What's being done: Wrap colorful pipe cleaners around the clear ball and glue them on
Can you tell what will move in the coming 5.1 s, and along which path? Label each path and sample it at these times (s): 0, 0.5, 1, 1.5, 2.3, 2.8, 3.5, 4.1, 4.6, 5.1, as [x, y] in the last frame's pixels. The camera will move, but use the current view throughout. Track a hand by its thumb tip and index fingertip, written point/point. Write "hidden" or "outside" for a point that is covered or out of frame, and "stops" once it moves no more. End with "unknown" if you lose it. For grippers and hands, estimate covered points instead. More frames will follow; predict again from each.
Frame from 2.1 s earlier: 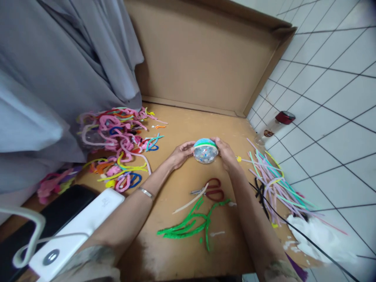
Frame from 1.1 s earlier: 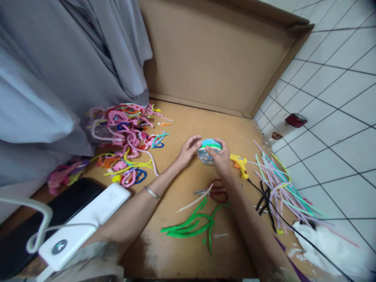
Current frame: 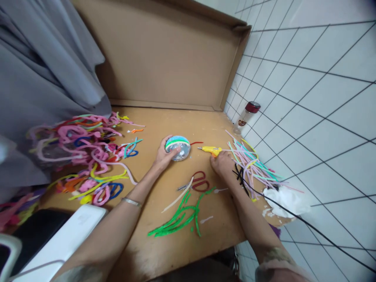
clear ball wrapped with pipe cleaners: [178, 148] [177, 147] [177, 147] [181, 149] [184, 151] [184, 150] [189, 149] [186, 149] [185, 150] [184, 151]
yellow hot glue gun: [214, 150] [216, 145] [219, 144] [216, 148] stops
left hand: [181, 148]/[173, 137] [177, 146]/[170, 137] [178, 146]/[170, 137] [184, 151]/[175, 140] [182, 147]/[182, 141] [182, 146]/[182, 140] [178, 145]/[181, 140] [177, 145]/[180, 141] [172, 141]/[176, 143] [184, 148]/[174, 144]
right hand: [213, 156]/[221, 154] [224, 155]/[223, 152] [228, 151]/[228, 148] [218, 148]/[218, 142] [189, 146]/[191, 141] [188, 144]/[192, 141] [190, 142]/[196, 141] [197, 142]/[194, 140] [192, 145]/[193, 141] [191, 146]/[191, 141]

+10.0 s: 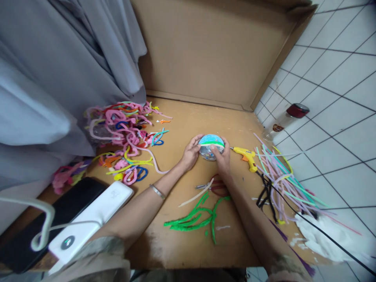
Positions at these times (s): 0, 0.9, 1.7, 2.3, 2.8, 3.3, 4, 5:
yellow hot glue gun: [247, 154] [247, 154] [247, 154] [247, 154] [245, 154] [252, 142] [250, 152] [252, 155]

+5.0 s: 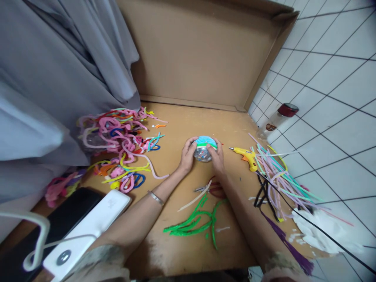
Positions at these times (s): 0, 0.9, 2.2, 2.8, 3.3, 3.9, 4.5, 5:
clear ball wrapped with pipe cleaners: [205, 149] [205, 148] [204, 149] [201, 147] [203, 147] [205, 146] [205, 145] [198, 141]
left hand: [195, 143]/[197, 139] [196, 146]/[195, 141] [202, 147]/[197, 139] [197, 143]/[195, 138] [201, 145]/[195, 136] [206, 150]/[198, 136] [209, 153]/[197, 135] [202, 145]/[185, 131]

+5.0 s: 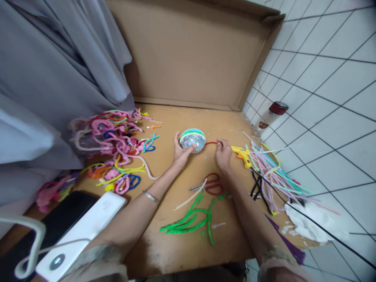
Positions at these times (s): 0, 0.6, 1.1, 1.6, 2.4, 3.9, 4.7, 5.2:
clear ball wrapped with pipe cleaners: [193, 141] [193, 140] [191, 140] [198, 145] [201, 144] [212, 141] [204, 146] [204, 144]
left hand: [197, 144]/[180, 131] [195, 144]/[180, 131] [194, 144]/[179, 131] [201, 149]/[188, 135] [205, 152]/[192, 137] [190, 152]/[194, 143] [192, 153]/[197, 147] [196, 153]/[195, 136]
right hand: [219, 143]/[214, 140] [212, 146]/[208, 147] [214, 143]/[211, 145] [212, 148]/[208, 148] [205, 150]/[204, 136] [209, 146]/[217, 131] [203, 150]/[208, 135] [203, 147]/[210, 136]

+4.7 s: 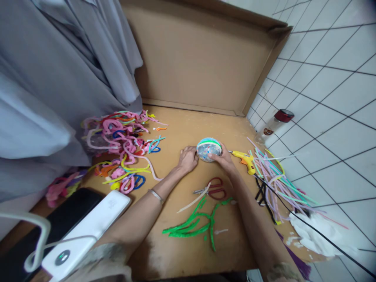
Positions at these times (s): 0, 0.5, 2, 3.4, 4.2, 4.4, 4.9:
left hand: [196, 156]/[201, 151] [200, 156]/[200, 139] [205, 159]/[201, 138] [211, 159]/[206, 140] stops
right hand: [208, 154]/[213, 139] [207, 151]/[215, 140] [208, 153]/[216, 140] [218, 154]/[211, 146] [217, 156]/[215, 157] stops

